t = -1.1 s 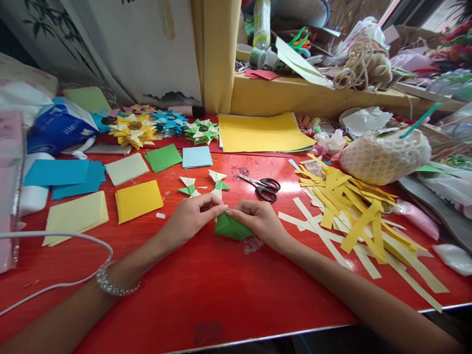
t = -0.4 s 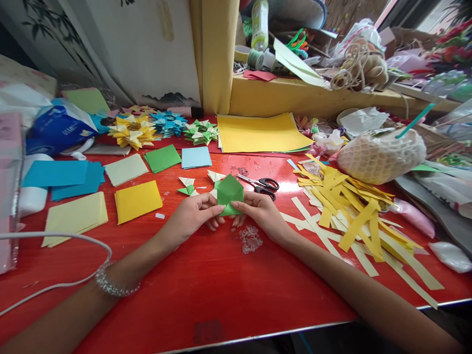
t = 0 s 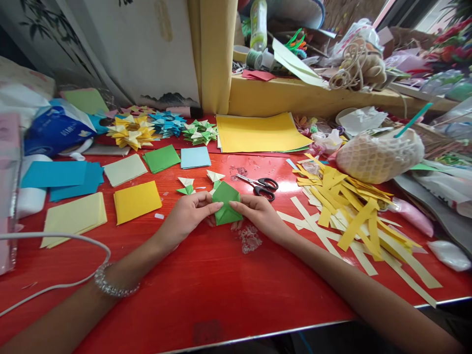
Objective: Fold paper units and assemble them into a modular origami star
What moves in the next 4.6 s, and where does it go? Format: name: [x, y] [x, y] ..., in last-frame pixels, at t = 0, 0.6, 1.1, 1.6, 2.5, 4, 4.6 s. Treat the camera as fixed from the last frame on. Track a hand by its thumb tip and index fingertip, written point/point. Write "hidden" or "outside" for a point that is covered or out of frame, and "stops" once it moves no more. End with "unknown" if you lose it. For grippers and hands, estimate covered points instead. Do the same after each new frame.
green origami paper unit: [226, 204] [228, 211] [228, 212] [228, 207] [224, 203] [219, 219] [220, 206]
left hand: [224, 203]/[220, 210] [218, 200]/[226, 193] [221, 198]/[222, 197] [222, 202]/[224, 195] [221, 201]/[223, 195] [224, 208]/[225, 212] [224, 206]/[226, 200]
right hand: [232, 206]/[229, 213] [238, 197]/[228, 194] [239, 199]/[231, 203] [233, 204]/[222, 200] [236, 203]/[229, 202] [226, 213]/[227, 217] [231, 207]/[233, 219]

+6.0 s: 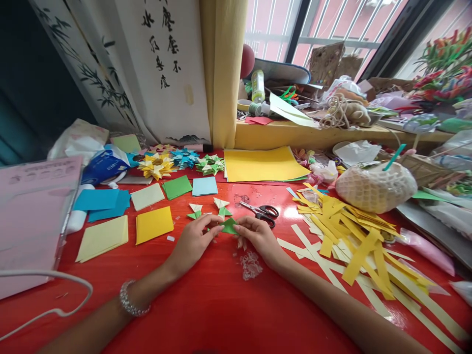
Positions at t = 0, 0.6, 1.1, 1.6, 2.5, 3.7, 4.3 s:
left hand: [224, 226]/[226, 224] [223, 225]/[224, 220] [223, 227]/[228, 226] [223, 227]/[228, 227] [228, 233]/[224, 236] [227, 227]/[222, 236] [226, 232]/[230, 217]
right hand: [236, 226]/[235, 230] [238, 224]/[237, 220] [238, 228]/[232, 224] [238, 229]/[231, 228] [233, 230]/[232, 234] [229, 238]/[227, 243] [233, 233]/[226, 236]

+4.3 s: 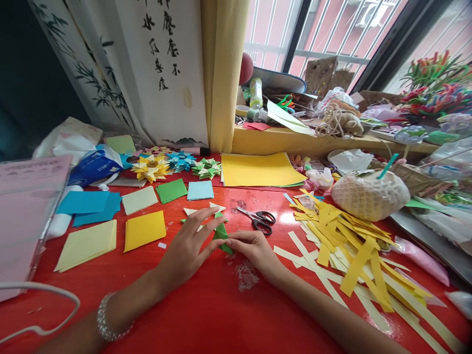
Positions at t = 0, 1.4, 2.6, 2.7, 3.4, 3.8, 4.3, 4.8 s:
green origami paper unit: [223, 239] [219, 241] hidden hidden [221, 243] [219, 239] [222, 241] [235, 225]
left hand: [221, 239]/[227, 223] [218, 235]/[219, 243] [222, 245]/[217, 256] [220, 244]/[217, 256] [217, 234]/[216, 251] [215, 228]/[212, 244] [219, 235]/[221, 231] [212, 231]/[208, 218]
right hand: [229, 241]/[222, 244] [222, 248]/[219, 254] [218, 255]/[225, 268] [218, 254]/[222, 266] [223, 246]/[224, 261] [224, 243]/[225, 258] [227, 238]/[220, 232] [245, 222]/[237, 227]

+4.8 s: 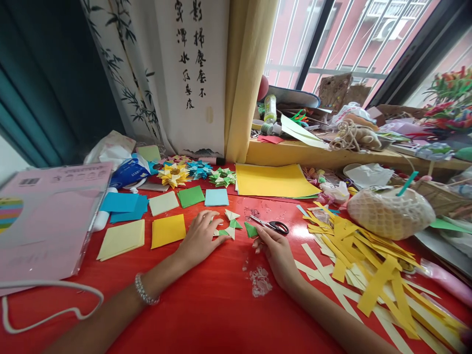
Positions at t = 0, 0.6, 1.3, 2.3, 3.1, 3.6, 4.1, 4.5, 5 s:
green origami paper unit: [251, 231] [251, 230] [250, 232] [251, 231] [252, 234] [257, 229] [255, 237] [250, 244] [252, 245]
green and cream origami star ring: [221, 225] [216, 235] [224, 251] [228, 252] [228, 255] [226, 255] [231, 259] [234, 261] [233, 267]
left hand: [228, 235]/[224, 223] [219, 229]/[217, 220] [230, 237]/[228, 229] [230, 226]/[229, 225] [232, 232]/[227, 230] [233, 234]/[229, 228] [238, 238]/[235, 236] stops
right hand: [260, 228]/[252, 233] [257, 231]/[253, 227] [254, 232]/[251, 228] [254, 232]/[251, 223] [258, 228]/[250, 224] [258, 230]/[254, 217] [255, 236]/[257, 235] [251, 240]/[249, 245] [253, 236]/[252, 248]

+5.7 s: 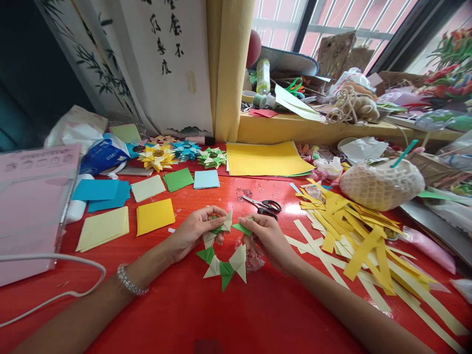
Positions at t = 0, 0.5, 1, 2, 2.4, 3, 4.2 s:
green origami paper unit: [242, 228] [242, 228] [241, 228] [235, 231] [235, 227] [212, 194] [222, 221]
green and cream origami star ring: [222, 251] [222, 248] [222, 247] [224, 248] [225, 249] [217, 220] [226, 240]
left hand: [226, 218]/[226, 218] [226, 217]/[226, 216] [228, 218]/[226, 217] [227, 218]/[226, 215] [231, 224]/[229, 223] [206, 201]/[206, 201] [224, 213]/[224, 222]
right hand: [242, 218]/[244, 233] [241, 218]/[244, 232] [242, 218]/[245, 232] [238, 223]/[232, 233] [240, 218]/[235, 227] [235, 225]/[240, 234] [240, 221]/[234, 227]

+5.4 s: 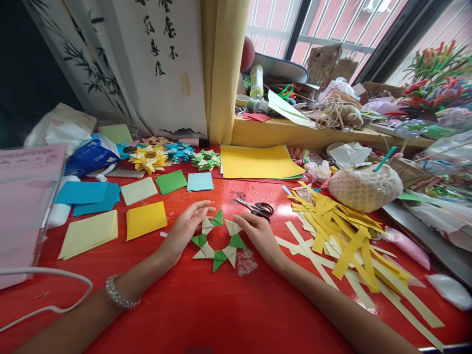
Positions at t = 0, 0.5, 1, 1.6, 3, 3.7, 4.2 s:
green origami paper unit: [218, 218] [223, 244] [226, 250] [219, 228] [219, 224] [215, 195] [216, 197]
green and cream origami star ring: [218, 241] [220, 269] [221, 280] [228, 247] [223, 251] [218, 223] [217, 222]
left hand: [208, 208]/[213, 204] [210, 207]/[223, 205] [210, 213]/[214, 221] [217, 221]/[211, 229] [223, 225]/[219, 230] [203, 205]/[199, 204] [204, 206]/[201, 205]
right hand: [237, 217]/[238, 231] [225, 233]/[224, 215] [214, 266]/[216, 245] [233, 225]/[235, 214] [231, 224]/[231, 228] [244, 210]/[234, 212] [233, 230]/[229, 214]

